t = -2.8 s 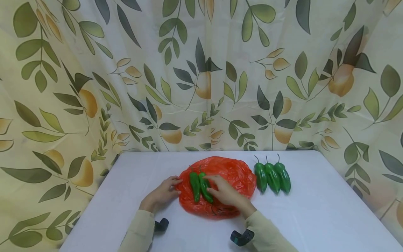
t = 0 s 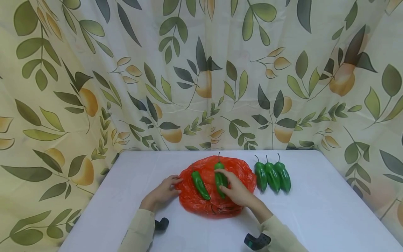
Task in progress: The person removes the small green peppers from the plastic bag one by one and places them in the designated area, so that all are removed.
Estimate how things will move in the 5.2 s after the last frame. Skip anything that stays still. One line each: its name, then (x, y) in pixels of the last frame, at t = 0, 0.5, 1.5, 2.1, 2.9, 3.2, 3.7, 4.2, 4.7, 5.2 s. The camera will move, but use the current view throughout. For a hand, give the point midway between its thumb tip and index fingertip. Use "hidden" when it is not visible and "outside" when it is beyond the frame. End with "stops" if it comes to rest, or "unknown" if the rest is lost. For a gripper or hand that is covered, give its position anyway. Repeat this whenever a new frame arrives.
green pepper: (220, 178) (227, 176) (253, 168) (267, 165) (285, 165) (291, 168) (295, 170) (293, 174) stops
right hand: (224, 178) (230, 176) (256, 167) (272, 164) (291, 166) (296, 167) (302, 168) (301, 173) stops

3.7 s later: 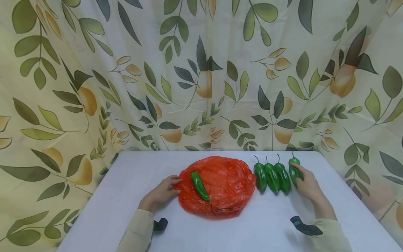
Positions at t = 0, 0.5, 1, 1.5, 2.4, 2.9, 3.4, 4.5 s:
right hand: (302, 169) (300, 173) (300, 173) (299, 171) (301, 168) (287, 162) (265, 165) (223, 181)

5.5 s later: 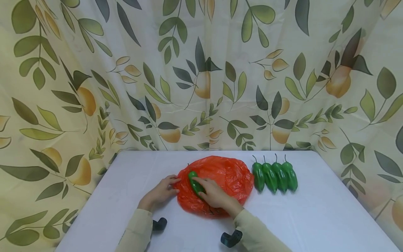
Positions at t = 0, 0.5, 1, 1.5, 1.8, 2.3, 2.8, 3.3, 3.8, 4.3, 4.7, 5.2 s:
green pepper: (196, 183) (195, 183) (196, 184) (201, 181) (210, 179) (224, 176) (236, 173) (250, 169) (272, 163) (287, 162) (292, 164) (302, 169)
right hand: (202, 185) (202, 187) (202, 188) (206, 184) (215, 184) (229, 181) (242, 178) (256, 171) (278, 165) (293, 164) (299, 165) (308, 169)

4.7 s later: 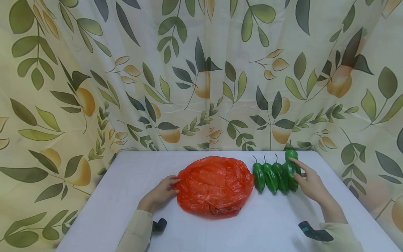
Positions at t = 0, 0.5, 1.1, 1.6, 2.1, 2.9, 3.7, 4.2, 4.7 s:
green pepper: (293, 164) (303, 170) (307, 177) (304, 177) (301, 177) (301, 176) (300, 173) stops
right hand: (299, 166) (309, 169) (314, 175) (312, 174) (310, 174) (312, 172) (312, 167) (305, 160) (291, 154)

